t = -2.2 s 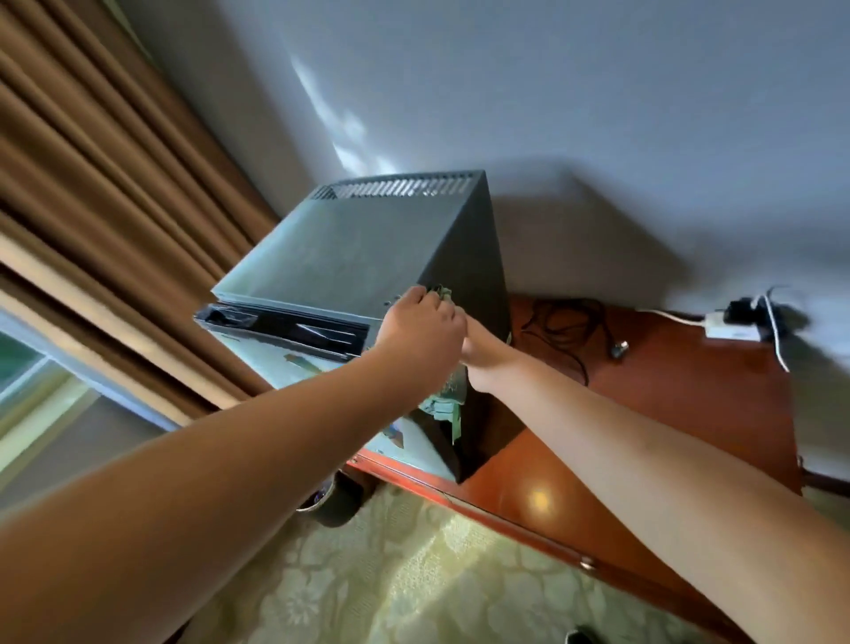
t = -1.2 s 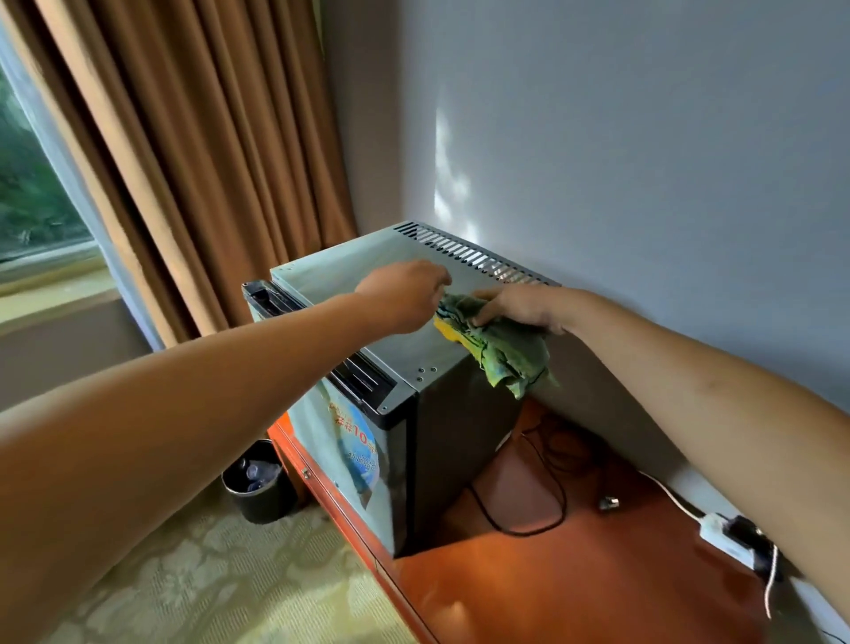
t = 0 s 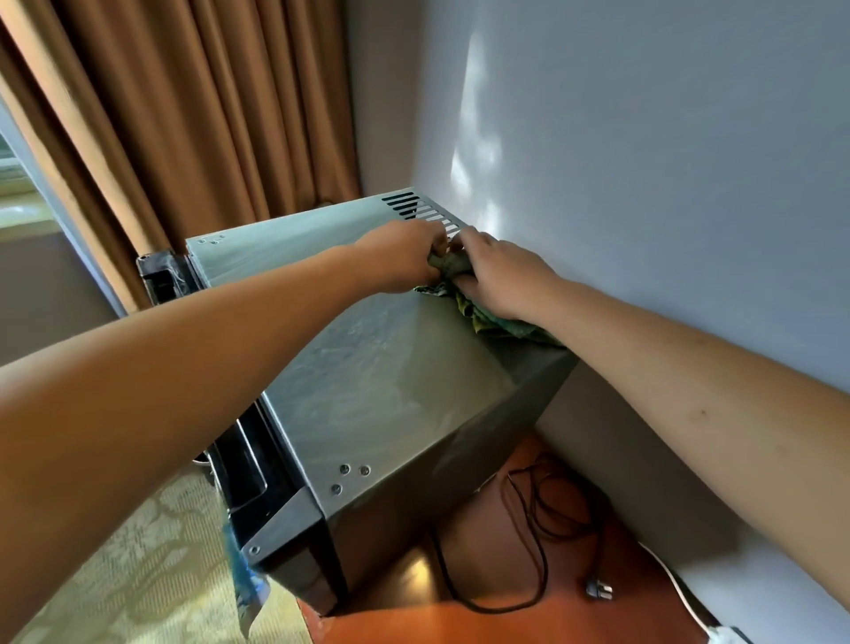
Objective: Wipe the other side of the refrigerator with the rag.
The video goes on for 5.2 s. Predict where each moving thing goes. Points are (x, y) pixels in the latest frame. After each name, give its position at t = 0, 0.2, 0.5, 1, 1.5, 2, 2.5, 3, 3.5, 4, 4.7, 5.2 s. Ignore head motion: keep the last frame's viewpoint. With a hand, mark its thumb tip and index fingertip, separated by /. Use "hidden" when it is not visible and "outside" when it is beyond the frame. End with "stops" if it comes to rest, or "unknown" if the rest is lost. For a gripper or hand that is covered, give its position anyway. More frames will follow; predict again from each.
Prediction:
green rag: (475, 297) (470, 284) (467, 281) (435, 314) (401, 375) (449, 398) (366, 395) (347, 371) (382, 263) (398, 221) (376, 275) (324, 364)
left hand: (432, 269)/(434, 253) (431, 248)/(432, 239) (430, 249)/(434, 240) (404, 302)/(403, 294) (354, 359)/(351, 344) (354, 357)/(352, 339) (336, 387)/(335, 367) (334, 362)/(331, 342) (365, 251)/(360, 244) (380, 208)/(374, 201) (350, 260)/(354, 258) (312, 362)/(308, 331)
right hand: (458, 274)/(465, 244) (458, 258)/(464, 235) (459, 263)/(468, 238) (434, 318)/(440, 275) (390, 388)/(387, 328) (386, 396)/(378, 324) (358, 400)/(374, 358) (347, 375)/(362, 341) (382, 261)/(390, 236) (401, 214)/(405, 195) (375, 279)/(392, 252) (326, 378)/(346, 340)

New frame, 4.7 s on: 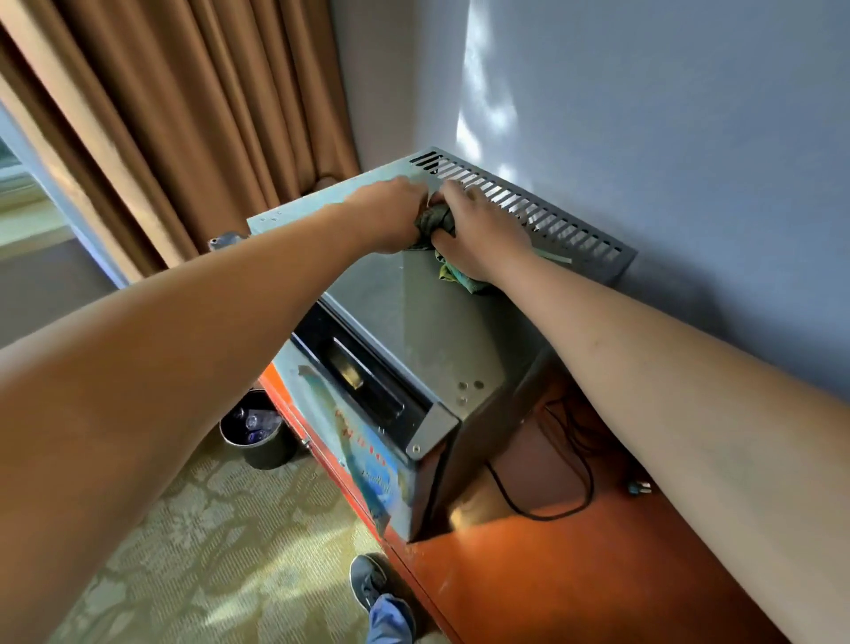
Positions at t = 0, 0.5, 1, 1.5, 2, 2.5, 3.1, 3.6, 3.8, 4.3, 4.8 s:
green rag: (436, 228) (421, 305) (402, 318) (368, 235) (389, 161) (385, 155) (336, 233) (323, 288) (317, 270) (307, 200) (304, 174)
left hand: (411, 217)/(413, 215) (410, 305)/(400, 280) (401, 312)/(400, 294) (356, 234)/(351, 222) (378, 161)/(370, 167) (374, 158)/(372, 159) (318, 234)/(317, 224) (308, 292)/(306, 280) (298, 275)/(298, 263) (291, 205)/(289, 192) (289, 183)/(285, 176)
right hand: (437, 231)/(447, 205) (428, 315)/(439, 281) (414, 333)/(422, 284) (375, 242)/(383, 217) (392, 162)/(403, 147) (384, 159)/(393, 139) (334, 239)/(345, 207) (327, 298)/(337, 263) (319, 280)/(331, 249) (304, 206)/(311, 181) (299, 177)/(305, 158)

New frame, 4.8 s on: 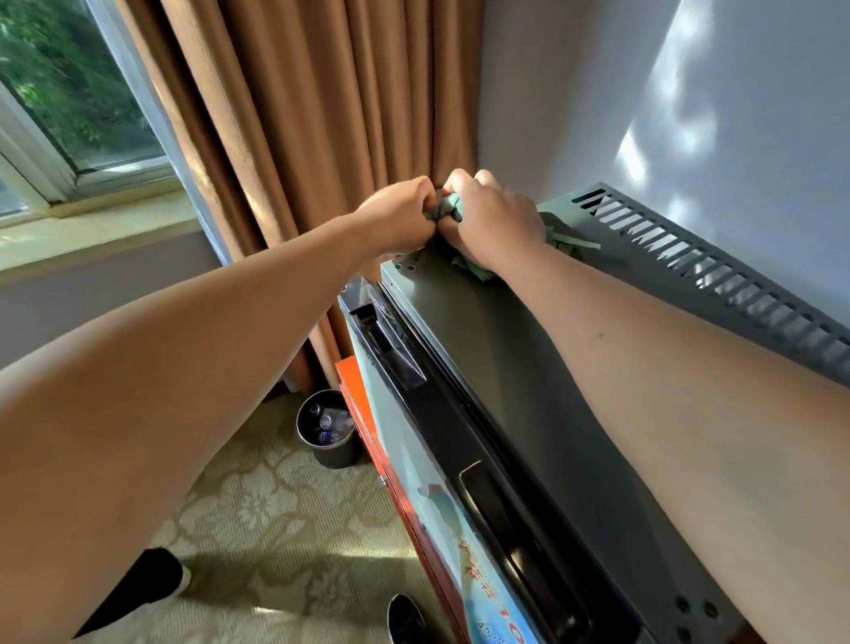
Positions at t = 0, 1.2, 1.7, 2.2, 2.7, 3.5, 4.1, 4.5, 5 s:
green rag: (449, 211) (646, 513) outside outside outside (428, 561) (366, 416) (373, 414) (370, 404)
left hand: (429, 219)/(426, 210) (598, 490)/(608, 493) (422, 635)/(422, 598) outside outside/(327, 632) (433, 531)/(394, 500) (345, 384)/(338, 377) (359, 389)/(344, 382) (365, 383)/(348, 375)
right hand: (444, 215)/(452, 191) (647, 535)/(686, 507) outside/(486, 623) outside outside/(337, 638) (387, 390)/(386, 395) (358, 334)/(377, 350) (362, 335)/(377, 358) (376, 327)/(383, 358)

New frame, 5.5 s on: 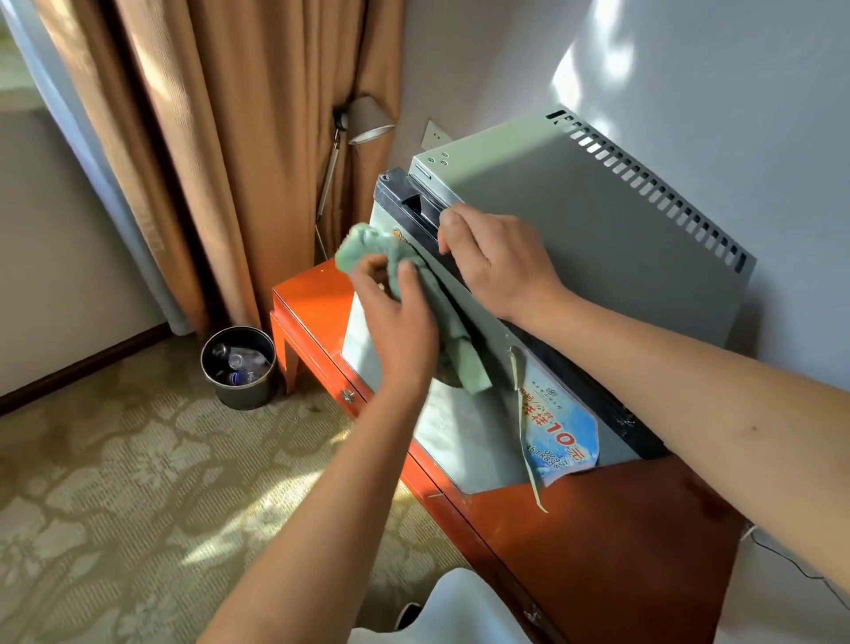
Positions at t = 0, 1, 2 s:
green rag: (428, 295) (434, 381) (417, 319)
left hand: (404, 266)/(393, 262) (402, 349)/(389, 346) (379, 287)/(371, 287)
right hand: (452, 211)/(452, 243) (447, 218)/(453, 252) (429, 252)/(445, 261)

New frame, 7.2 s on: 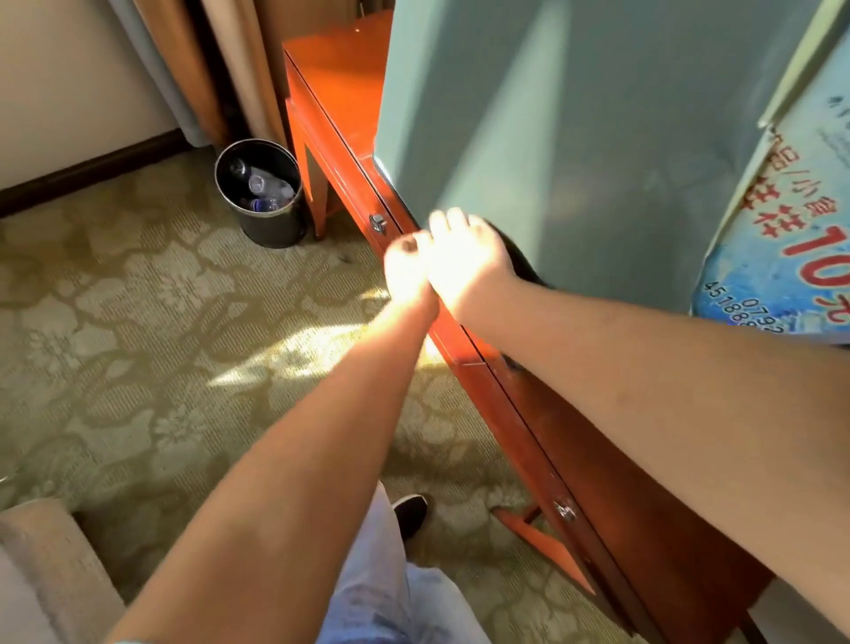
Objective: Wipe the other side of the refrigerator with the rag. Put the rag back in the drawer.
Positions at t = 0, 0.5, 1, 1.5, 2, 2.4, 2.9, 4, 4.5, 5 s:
green rag: hidden (499, 349) (585, 475) (550, 576) (500, 557) (509, 509) (512, 494) (598, 547) (555, 528) (555, 528)
wooden drawer with ring pull: (563, 507) (563, 507) (563, 507) (563, 507) (563, 507) (563, 507) (568, 514) (529, 584) (529, 584) (543, 569)

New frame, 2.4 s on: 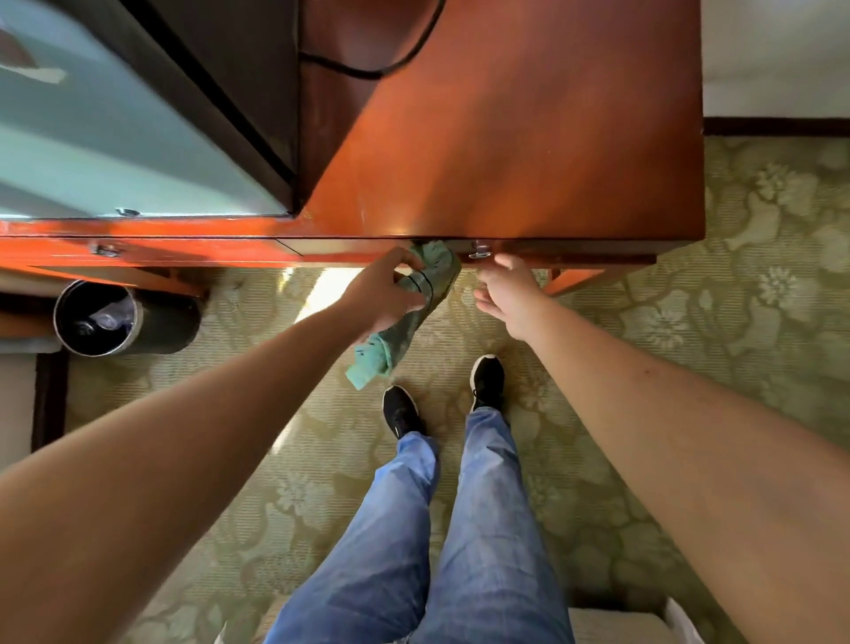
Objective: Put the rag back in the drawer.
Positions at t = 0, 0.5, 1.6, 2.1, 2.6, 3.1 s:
green rag: (409, 309) (408, 297) (472, 255) (457, 279) (457, 279) hidden
wooden drawer with ring pull: (478, 248) (481, 253) (486, 335) (486, 335) (485, 314) (482, 254)
left hand: (420, 305)/(420, 273) (412, 299)/(420, 265) (449, 267)/(478, 237) (447, 352)/(449, 311) (449, 380)/(446, 380) (444, 323)/(446, 294)
right hand: (481, 276)/(491, 260) (486, 266)/(483, 271) (541, 299)/(531, 304) (505, 356)/(502, 363) (499, 389)/(514, 377) (512, 291)/(513, 251)

